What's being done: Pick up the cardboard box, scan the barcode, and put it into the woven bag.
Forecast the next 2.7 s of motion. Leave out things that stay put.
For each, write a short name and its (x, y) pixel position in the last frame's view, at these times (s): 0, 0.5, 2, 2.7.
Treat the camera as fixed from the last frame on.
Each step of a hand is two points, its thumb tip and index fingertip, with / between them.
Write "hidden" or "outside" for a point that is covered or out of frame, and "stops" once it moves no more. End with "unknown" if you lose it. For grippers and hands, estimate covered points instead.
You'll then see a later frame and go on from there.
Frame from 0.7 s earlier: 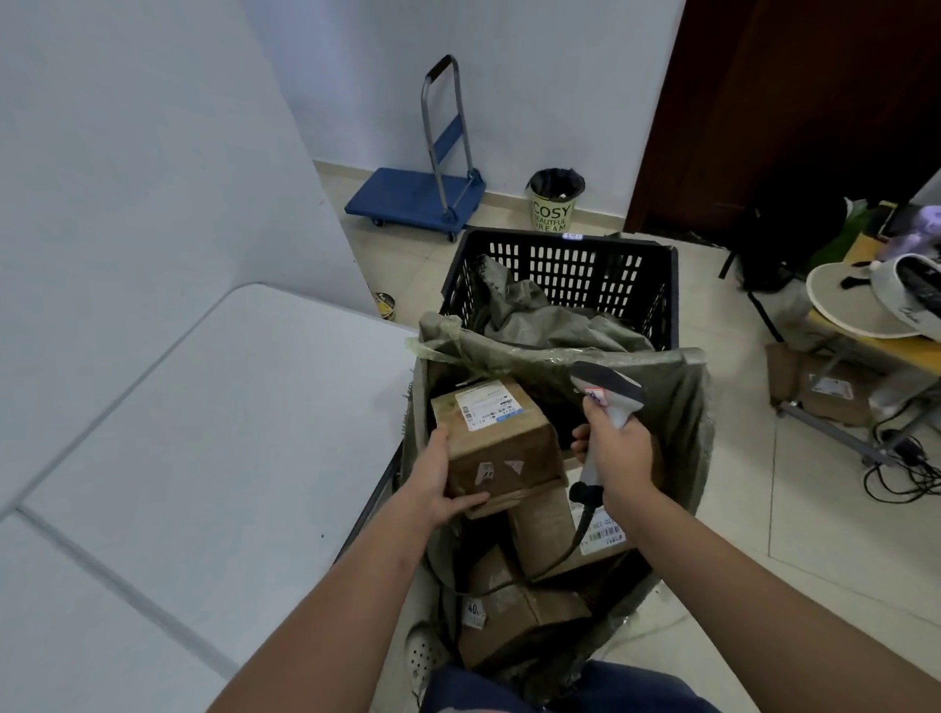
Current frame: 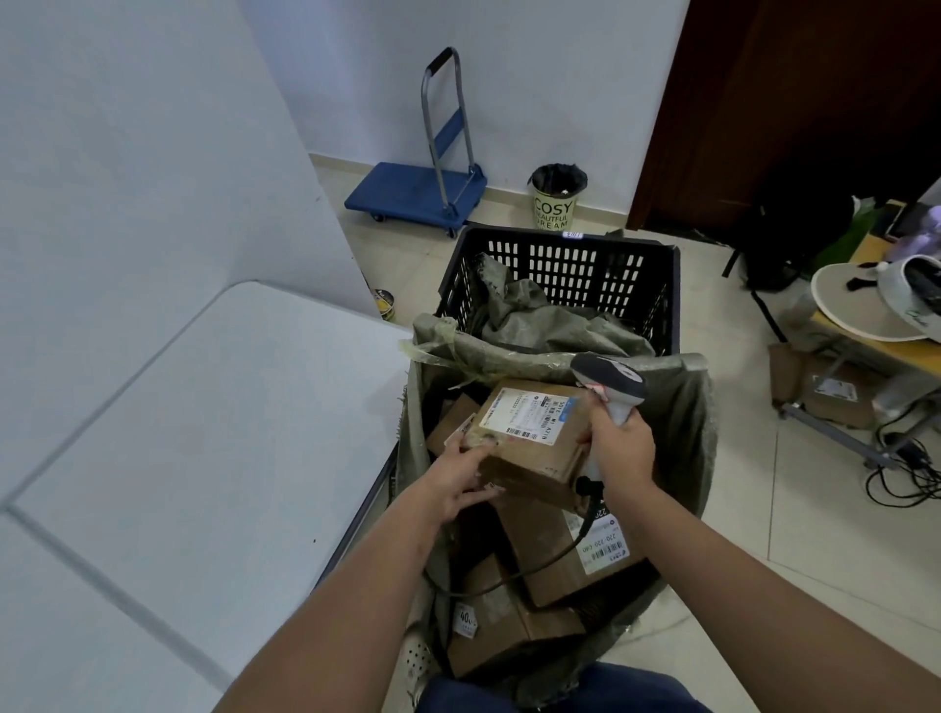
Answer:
cardboard box with white and blue label: (532, 438) (514, 438) (460, 460) hidden
handheld barcode scanner: (607, 401) (599, 408) (253, 461) (155, 524)
left hand: (498, 446)/(465, 433) (493, 452)/(464, 409) (215, 555)/(204, 515) (37, 690)/(29, 660)
right hand: (596, 391)/(599, 400) (580, 403)/(581, 415) (233, 468)/(249, 478) (145, 528)/(174, 523)

